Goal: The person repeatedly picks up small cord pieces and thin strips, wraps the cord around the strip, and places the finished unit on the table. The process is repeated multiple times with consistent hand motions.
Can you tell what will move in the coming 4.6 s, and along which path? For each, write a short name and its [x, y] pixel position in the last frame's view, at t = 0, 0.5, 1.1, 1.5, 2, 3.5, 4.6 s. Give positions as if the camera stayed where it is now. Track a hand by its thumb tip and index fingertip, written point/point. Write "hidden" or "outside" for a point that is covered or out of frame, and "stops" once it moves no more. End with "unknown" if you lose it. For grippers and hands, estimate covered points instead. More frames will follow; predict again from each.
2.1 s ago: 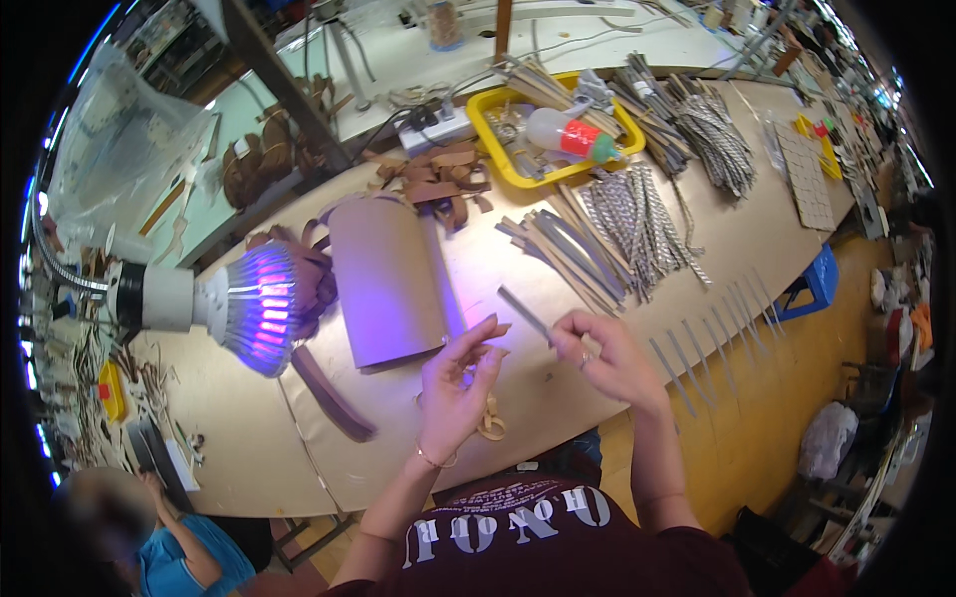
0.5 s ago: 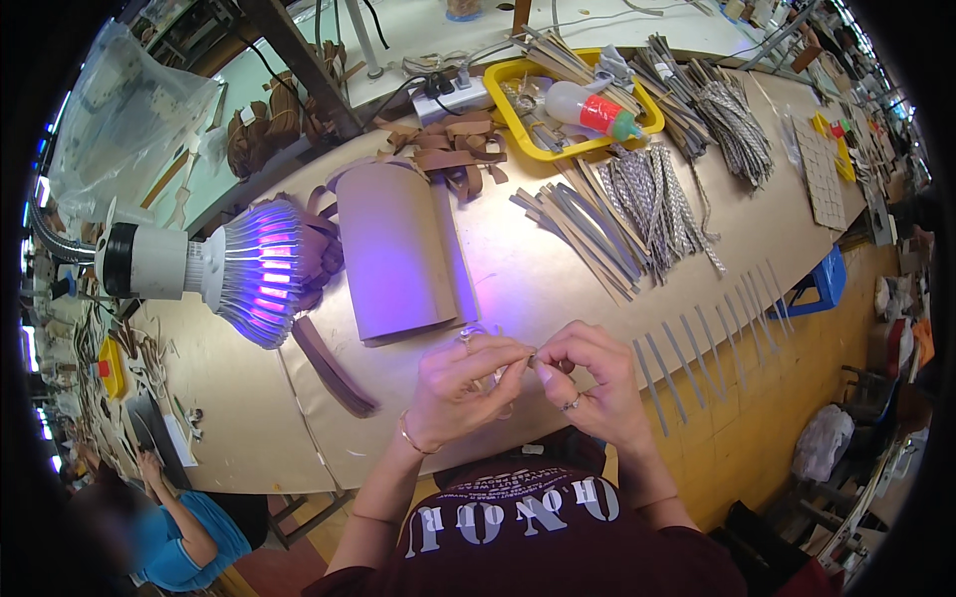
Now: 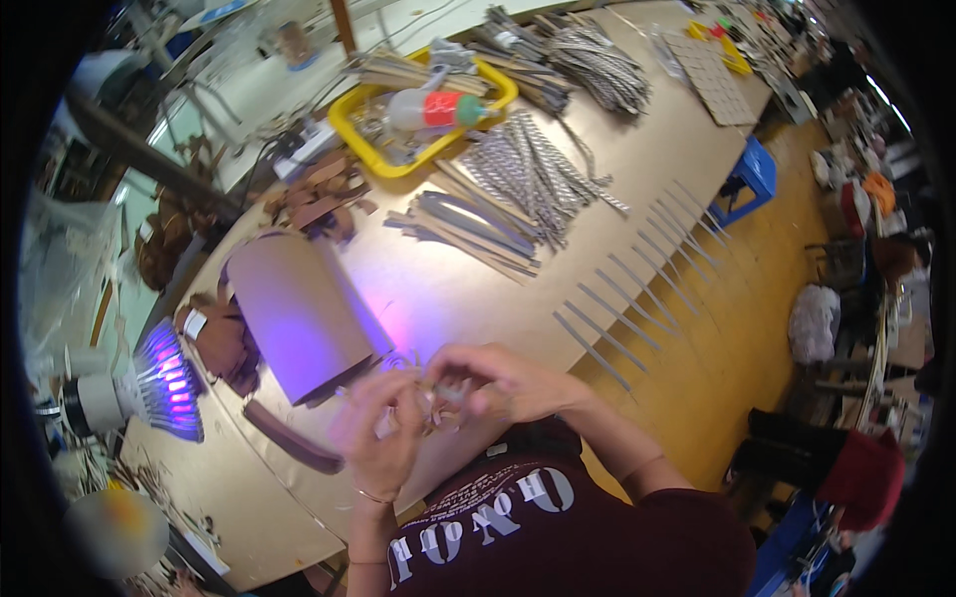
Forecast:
thin gray strip: [445, 391] [455, 400] [501, 325] [541, 403] [546, 365] hidden [581, 348]
left hand: [401, 386]/[400, 379] [298, 400]/[315, 384] [450, 395]/[453, 363] [456, 395]/[474, 385] [443, 432]/[456, 400] [440, 393]/[436, 381] [397, 351]/[386, 329]
right hand: [447, 405]/[442, 391] [454, 406]/[455, 408] [583, 336]/[582, 346] [573, 411]/[530, 361] [544, 373]/[540, 380] [511, 207]/[518, 201] [458, 348]/[467, 336]

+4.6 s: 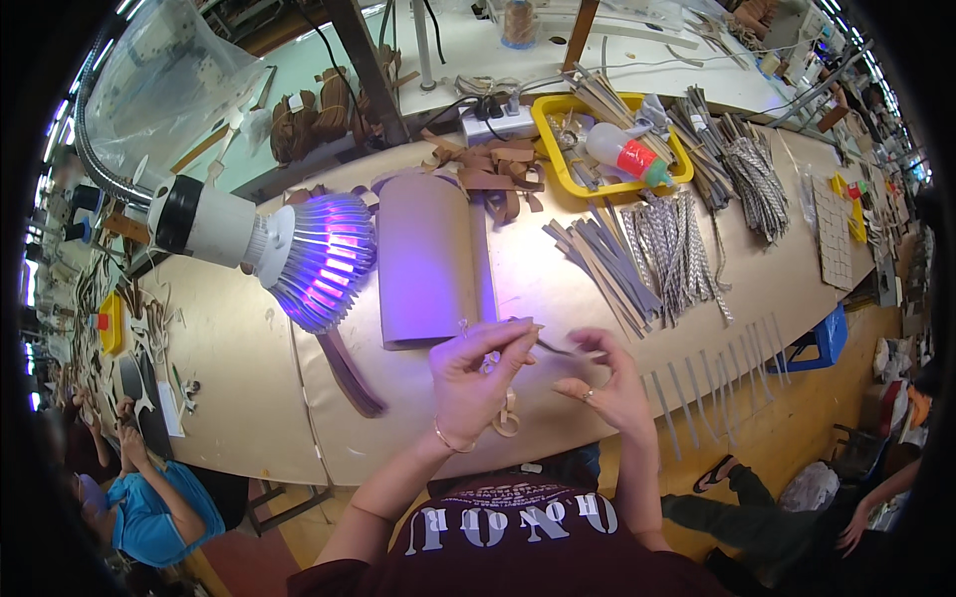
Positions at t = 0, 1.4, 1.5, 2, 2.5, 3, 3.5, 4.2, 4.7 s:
thin gray strip: [551, 348] [552, 321] [549, 320] [570, 381] [702, 326] [626, 429] [644, 423] [651, 407] [647, 416]
left hand: [527, 343]/[526, 320] [549, 385]/[569, 366] [550, 385]/[570, 366] [526, 371]/[535, 351] [411, 371]/[388, 333] [558, 415]/[573, 387] [608, 460]/[615, 451] [595, 421]/[625, 396] [589, 448]/[618, 429]
right hand: [565, 366]/[575, 359] [577, 391]/[576, 383] [577, 391]/[575, 381] [575, 395]/[574, 390] [728, 381]/[713, 377] [610, 436]/[605, 427] [611, 424]/[612, 422] [633, 410]/[639, 418] [632, 290]/[646, 289]

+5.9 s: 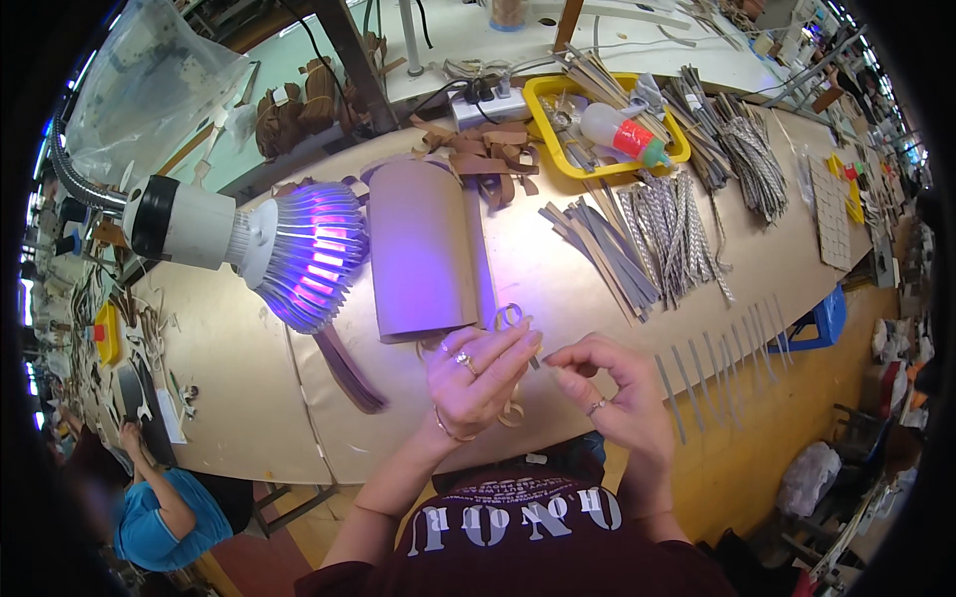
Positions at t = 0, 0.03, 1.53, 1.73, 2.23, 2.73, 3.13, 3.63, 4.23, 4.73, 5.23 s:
thin gray strip: [533, 360] [537, 363] [539, 356] [543, 360] [548, 366] [545, 367] [539, 365] [542, 365] [542, 368] [665, 390] [694, 396]
left hand: [523, 351]/[533, 332] [524, 353]/[535, 333] [527, 370]/[537, 341] [520, 368]/[542, 340] [524, 379]/[544, 354] [527, 378]/[544, 357] [528, 372]/[539, 357] [524, 367]/[541, 351] [530, 376]/[540, 357] [430, 360]/[430, 349] [542, 410]/[533, 352]
right hand: [561, 371]/[562, 360] [559, 372]/[559, 362] [546, 370]/[546, 358] [549, 376]/[548, 364] [551, 378]/[550, 372] [547, 380]/[545, 376] [542, 381]/[545, 375] [541, 380]/[540, 372] [540, 378]/[551, 380] [760, 399]/[738, 416] [727, 406]/[705, 419]

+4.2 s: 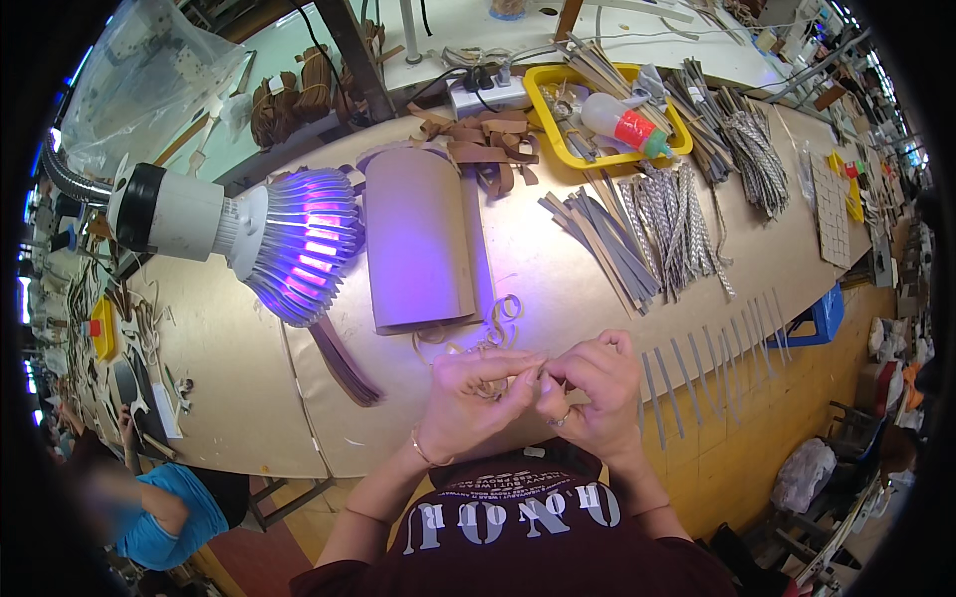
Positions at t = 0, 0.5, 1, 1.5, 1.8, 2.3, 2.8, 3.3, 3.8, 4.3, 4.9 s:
thin gray strip: [542, 369] [667, 391] [696, 398] [459, 322] [403, 333] [499, 363] [646, 441] [624, 427] stops
thin gray strip: hidden hidden hidden hidden hidden hidden hidden hidden hidden [597, 282] [556, 319]
pile of curled paper backing: hidden [497, 390] [497, 390] [497, 390] [481, 378] stops
left hand: [529, 375]/[540, 355] [427, 358]/[427, 346] [541, 409]/[533, 351] [434, 302]/[476, 279] [348, 305]/[379, 272] [460, 356]/[479, 307] [559, 409]/[591, 377] [586, 415]/[616, 390] [590, 430]/[618, 405] [555, 360]/[558, 324] [552, 353]/[566, 333]
right hand: [540, 377]/[551, 379] [763, 400]/[740, 417] [730, 408]/[708, 420] [519, 414]/[520, 348] [486, 425]/[493, 401] [532, 388]/[525, 359] [630, 401]/[620, 419] [616, 412]/[627, 429] [616, 292]/[632, 287] [610, 308]/[614, 309] [582, 377]/[583, 368]

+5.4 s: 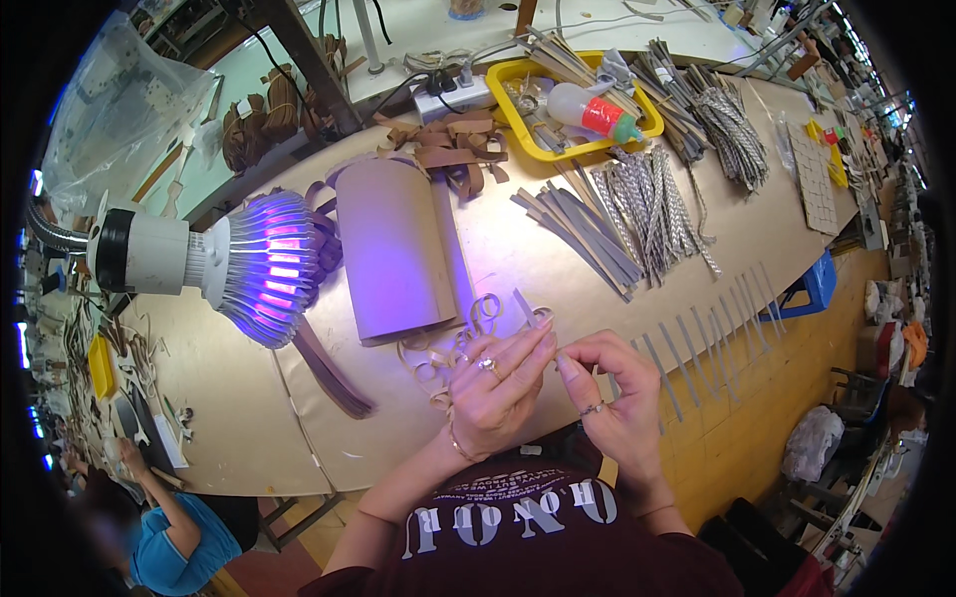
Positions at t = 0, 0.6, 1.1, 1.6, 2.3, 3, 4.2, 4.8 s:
thin gray strip: [535, 319] [530, 319] [527, 316] [547, 362] [707, 434] [607, 430] stops
thin gray strip: hidden hidden hidden hidden hidden hidden [542, 224] [539, 319]
left hand: [534, 361]/[550, 336] [535, 355]/[547, 329] [536, 355]/[546, 330] [532, 361]/[542, 338] [460, 337]/[474, 332] [541, 402]/[570, 380] [528, 377]/[543, 357] [529, 341]/[528, 313]
right hand: [563, 363]/[562, 358] [563, 363]/[562, 358] [558, 362]/[559, 356] [558, 378]/[560, 368] [778, 467]/[782, 462] [595, 392]/[617, 361] [553, 233]/[561, 227] [540, 327]/[541, 312]

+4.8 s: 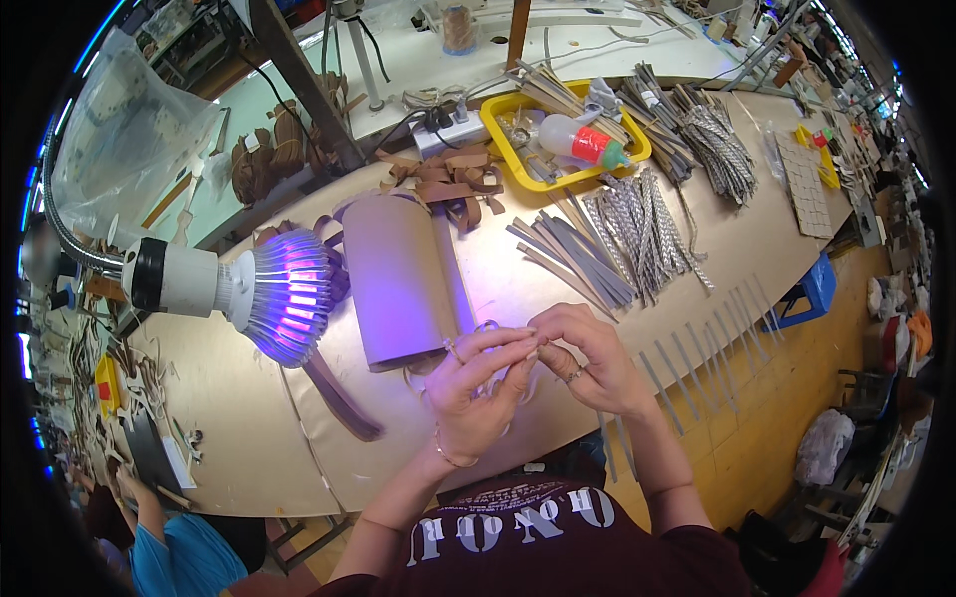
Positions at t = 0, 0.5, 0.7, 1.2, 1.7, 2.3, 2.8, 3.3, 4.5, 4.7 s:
thin gray strip: [535, 340] [536, 352] [537, 354] [538, 352] [533, 365] [526, 391] [729, 500] [631, 414] [605, 448] [605, 448]
left hand: [526, 362]/[523, 335] [523, 371]/[536, 351] [515, 373]/[529, 353] [518, 373]/[531, 348] [516, 365]/[520, 351] [486, 359]/[497, 359] [461, 363]/[460, 352] [500, 401]/[503, 372] [596, 415]/[615, 385] [612, 413]/[619, 381]
right hand: [536, 349]/[536, 335] [554, 380]/[550, 371] [549, 378]/[545, 368] [549, 371]/[546, 357] [548, 379]/[546, 372] [543, 405]/[536, 369] [826, 465]/[826, 471] [617, 403]/[622, 382] [682, 383]/[693, 379] [690, 375]/[700, 372]

